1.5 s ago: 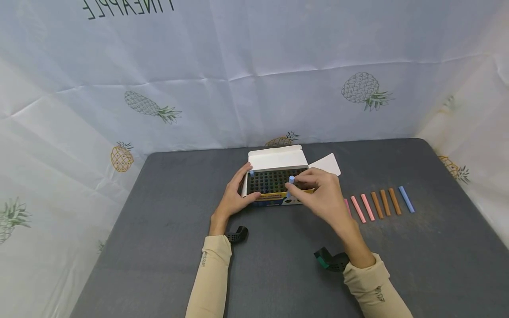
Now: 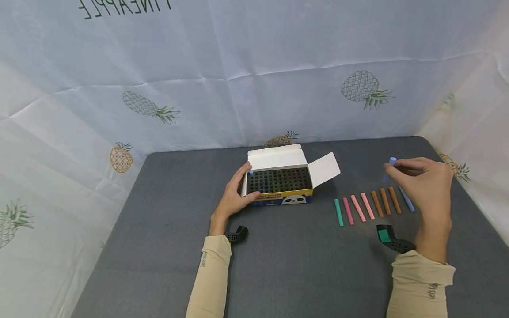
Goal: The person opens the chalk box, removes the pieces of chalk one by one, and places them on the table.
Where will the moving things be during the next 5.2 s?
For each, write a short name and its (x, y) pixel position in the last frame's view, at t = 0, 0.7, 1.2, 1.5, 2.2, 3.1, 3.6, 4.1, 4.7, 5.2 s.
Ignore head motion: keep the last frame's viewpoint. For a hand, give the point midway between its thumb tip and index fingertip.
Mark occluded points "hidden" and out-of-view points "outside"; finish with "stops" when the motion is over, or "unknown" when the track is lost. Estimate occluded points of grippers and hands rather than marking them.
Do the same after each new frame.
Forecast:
blue chalk stick: (390, 169) (428, 194) (423, 195) (415, 192) (414, 188) (415, 192) stops
right hand: (396, 165) (440, 192) (429, 192) (422, 191) (423, 187) (392, 159) (364, 158) (335, 161) (307, 163) (270, 169)

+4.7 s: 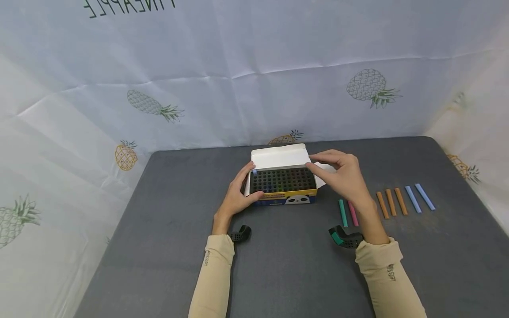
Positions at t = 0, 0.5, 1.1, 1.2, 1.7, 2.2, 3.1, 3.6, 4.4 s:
blue chalk stick: (255, 172) (255, 172) (255, 172) (255, 172) (255, 171) (255, 166) (254, 167) (257, 179) (265, 193)
right hand: (311, 163) (273, 169) (256, 172) (254, 173) (252, 174) (252, 166) (252, 169) (256, 180) (264, 196)

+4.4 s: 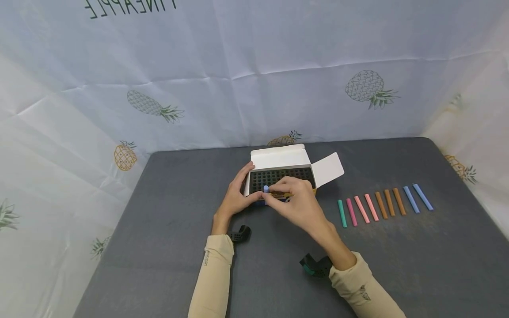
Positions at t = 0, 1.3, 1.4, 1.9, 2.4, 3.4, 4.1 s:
blue chalk stick: (266, 193) (333, 169) (337, 167) (360, 166) (384, 170) (436, 193) (427, 188)
right hand: (265, 196) (338, 168) (341, 167) (365, 166) (390, 170) (442, 193) (437, 192)

